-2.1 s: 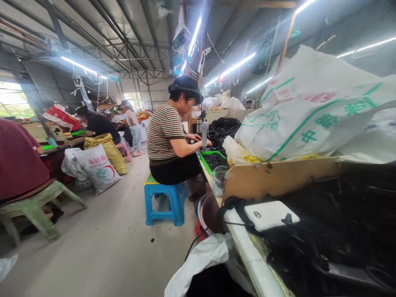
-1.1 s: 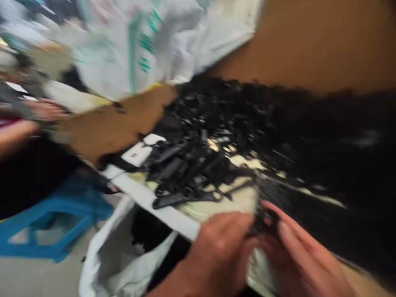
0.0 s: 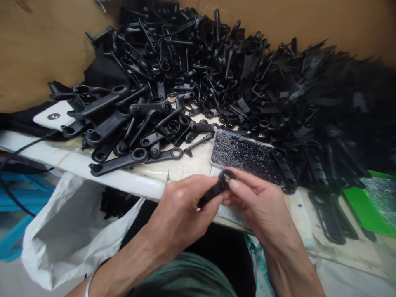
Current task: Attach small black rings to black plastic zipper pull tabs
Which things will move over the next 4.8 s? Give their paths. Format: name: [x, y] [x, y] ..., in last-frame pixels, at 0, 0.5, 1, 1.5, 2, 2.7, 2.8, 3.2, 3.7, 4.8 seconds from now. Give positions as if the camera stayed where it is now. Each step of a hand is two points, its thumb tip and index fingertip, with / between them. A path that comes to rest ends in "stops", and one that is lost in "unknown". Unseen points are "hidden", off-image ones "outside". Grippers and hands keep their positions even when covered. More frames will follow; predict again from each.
left hand: [216, 195]/[228, 190] [216, 195]/[228, 190] [216, 196]/[228, 190] [211, 194]/[224, 187] [207, 171]/[209, 177] [224, 150]/[221, 158] [224, 149]/[223, 156] [236, 152]/[234, 160] [241, 165]/[241, 169] [241, 175]/[244, 178]
right hand: [227, 178]/[224, 167] [227, 182]/[223, 169] [234, 182]/[224, 171] [241, 184]/[234, 172] [253, 163]/[248, 159] [267, 161]/[261, 158] [265, 163]/[258, 159] [259, 162]/[257, 158] [253, 169]/[252, 162] [249, 174]/[248, 170]

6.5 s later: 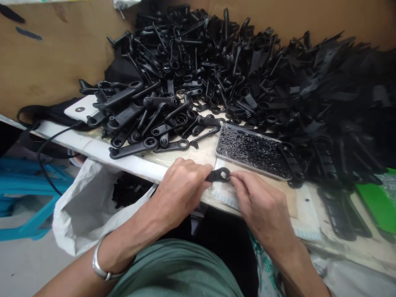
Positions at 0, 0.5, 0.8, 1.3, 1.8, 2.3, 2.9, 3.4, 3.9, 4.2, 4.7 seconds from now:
black plastic pull tab: [214, 176] [213, 175] [214, 175] [215, 174] [214, 173] [210, 176] [212, 173] [219, 172] [225, 178] [239, 183] hidden
left hand: [207, 183]/[212, 175] [208, 184]/[209, 176] [209, 183]/[209, 179] [205, 182]/[210, 186] [205, 184]/[208, 191] [199, 178]/[205, 184] [199, 184]/[218, 184] [198, 182]/[225, 180] [200, 190]/[230, 185] [224, 197]/[248, 191] [191, 175]/[200, 170]
right hand: [233, 178]/[229, 175] [227, 179]/[224, 181] [223, 181]/[221, 188] [223, 177]/[224, 187] [224, 177]/[229, 189] [231, 186]/[217, 188] [223, 175]/[224, 186] [244, 178]/[238, 168] [245, 180]/[237, 168] [257, 179]/[246, 167] unknown

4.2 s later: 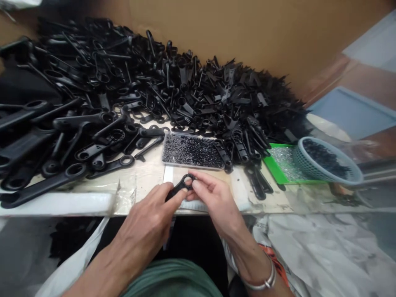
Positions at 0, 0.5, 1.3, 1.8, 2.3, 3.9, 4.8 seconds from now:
black plastic pull tab: [112, 167] [112, 167] [112, 167] [112, 167] [112, 167] [112, 167] [122, 161]
left hand: [171, 204]/[189, 192] [129, 196]/[138, 188] [138, 156]/[141, 158] [172, 165]/[175, 167] [178, 168]/[180, 171] [103, 175]/[104, 181] [102, 161]/[112, 167]

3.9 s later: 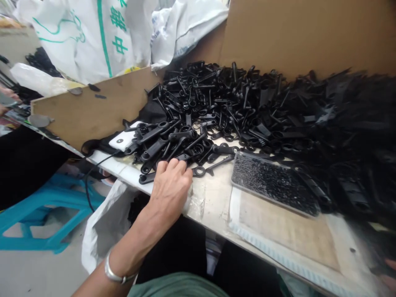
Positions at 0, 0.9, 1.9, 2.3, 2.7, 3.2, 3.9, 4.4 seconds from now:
black plastic pull tab: [193, 172] [201, 171] [247, 215] [251, 217] [251, 228] [251, 231] [249, 226] [232, 208]
left hand: [187, 178]/[187, 183] [192, 167]/[195, 174] [241, 224]/[245, 219] [248, 227]/[246, 227] [245, 232]/[259, 240] [248, 237]/[260, 246] [242, 228]/[256, 233] [226, 197]/[228, 198]

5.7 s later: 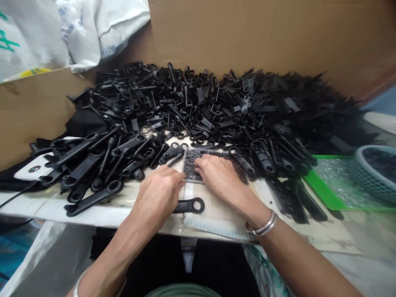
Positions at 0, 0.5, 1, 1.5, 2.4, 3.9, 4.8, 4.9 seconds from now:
small black ring piece: hidden hidden hidden hidden hidden [198, 193] [197, 203] [197, 204]
left hand: [183, 180]/[186, 182] [202, 166]/[206, 164] [204, 167]/[202, 173] [199, 165]/[197, 177] [195, 184]/[201, 181] [197, 200]/[201, 193] [201, 207]/[205, 200] [199, 207]/[204, 200]
right hand: [199, 167]/[201, 175] [204, 159]/[214, 174] [205, 162]/[210, 174] [209, 164]/[215, 176] [234, 175]/[231, 175] [203, 197]/[199, 187] [199, 208]/[203, 201] [198, 208]/[201, 201]

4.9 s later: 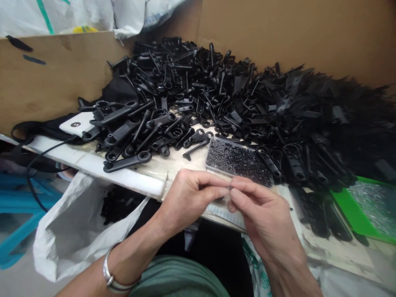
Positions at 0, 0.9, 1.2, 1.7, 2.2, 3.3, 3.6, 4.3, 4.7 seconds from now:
black plastic pull tab: [216, 191] [216, 191] [216, 191] [216, 191] [210, 195] [215, 182] [213, 178] [192, 172] [203, 187]
small black ring piece: [229, 187] [231, 192] [230, 188] [227, 183] [227, 196] [237, 196] [242, 197] stops
left hand: [231, 191]/[240, 185] [230, 194]/[242, 192] [227, 190]/[239, 187] [221, 190]/[229, 183] [200, 200]/[209, 195] [206, 184]/[208, 180] [209, 186]/[211, 179] [185, 179]/[189, 174] [195, 194]/[203, 188]
right hand: [230, 191]/[232, 185] [234, 192]/[231, 192] [230, 188]/[229, 189] [229, 184]/[228, 186] [230, 199]/[228, 202] [240, 197]/[238, 200] [245, 200]/[243, 200] [247, 203]/[246, 203] [246, 203]/[246, 203]

